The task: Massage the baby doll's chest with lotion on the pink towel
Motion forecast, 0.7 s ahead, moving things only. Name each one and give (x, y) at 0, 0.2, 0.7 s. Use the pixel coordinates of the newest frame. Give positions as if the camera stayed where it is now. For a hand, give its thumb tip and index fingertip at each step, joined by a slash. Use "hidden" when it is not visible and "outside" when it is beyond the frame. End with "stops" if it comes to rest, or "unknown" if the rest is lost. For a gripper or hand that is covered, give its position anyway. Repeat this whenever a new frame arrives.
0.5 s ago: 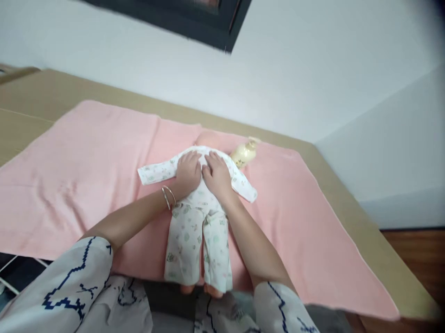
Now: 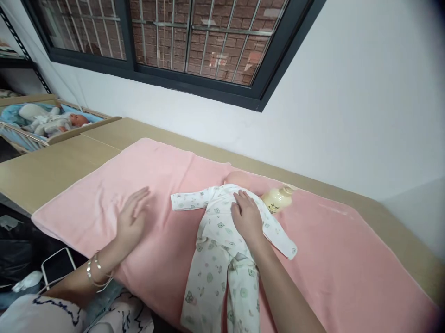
left hand: (145, 205)/(149, 193) (129, 219)/(133, 210) (156, 236)/(162, 231)

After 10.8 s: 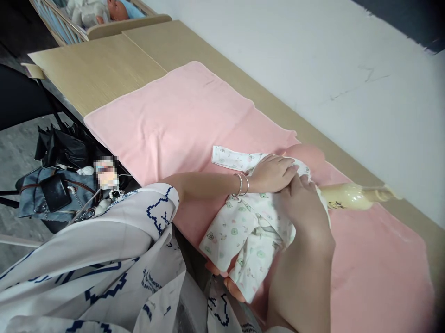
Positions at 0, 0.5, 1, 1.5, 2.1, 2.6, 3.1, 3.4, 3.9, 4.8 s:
left hand: (298, 166)/(293, 172) (292, 171)/(291, 173) (291, 174)/(292, 175) (296, 174)/(293, 173) (294, 167)/(288, 167) (295, 174)/(293, 170) (292, 178)/(289, 179) (291, 170)/(283, 173) (291, 165)/(295, 162) (287, 164)/(294, 161)
right hand: (289, 181)/(290, 169) (298, 178)/(300, 167) unknown

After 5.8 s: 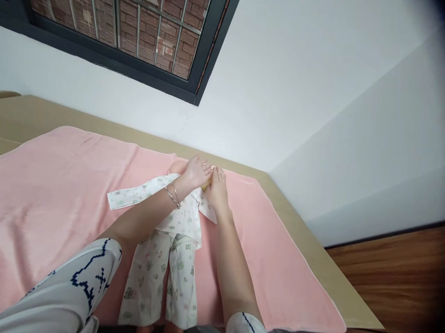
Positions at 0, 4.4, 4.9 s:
left hand: (200, 157)/(208, 161) (140, 142)/(144, 139) (149, 123)/(163, 138)
right hand: (211, 183)/(214, 167) (251, 169)/(260, 154) (285, 165)/(282, 141)

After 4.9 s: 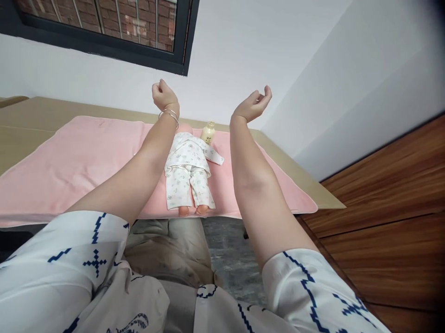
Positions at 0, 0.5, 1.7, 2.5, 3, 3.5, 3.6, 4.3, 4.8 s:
left hand: (158, 81)/(170, 91) (163, 91)/(171, 96) (185, 122)/(197, 124) (192, 133)/(199, 134) (189, 125)/(200, 130) (190, 132)/(200, 132) (186, 128)/(196, 129) (181, 136)/(182, 134) (181, 137)/(183, 133)
right hand: (258, 95)/(255, 81) (220, 84)/(215, 80) (176, 153)/(182, 125) (174, 165)/(168, 146) (178, 153)/(179, 128) (179, 154)/(173, 140) (184, 146)/(179, 132) (184, 148)/(179, 141) (183, 148)/(178, 141)

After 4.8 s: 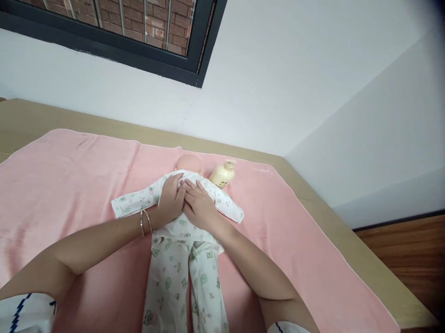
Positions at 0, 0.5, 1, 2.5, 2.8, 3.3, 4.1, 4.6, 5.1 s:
left hand: (183, 184)/(186, 176) (182, 189)/(184, 177) (186, 187)/(185, 178) (190, 189)/(190, 183) (190, 192)/(192, 186) (188, 186)/(188, 178) (186, 188)/(189, 179) (200, 199)/(202, 191) (212, 147)/(220, 151)
right hand: (184, 201)/(178, 186) (189, 197)/(188, 184) (193, 193)/(195, 182) (195, 192)/(194, 181) (194, 191)/(194, 178) (193, 189)/(194, 177) (193, 193)/(190, 180) (217, 179)/(212, 164) (227, 175)/(224, 158)

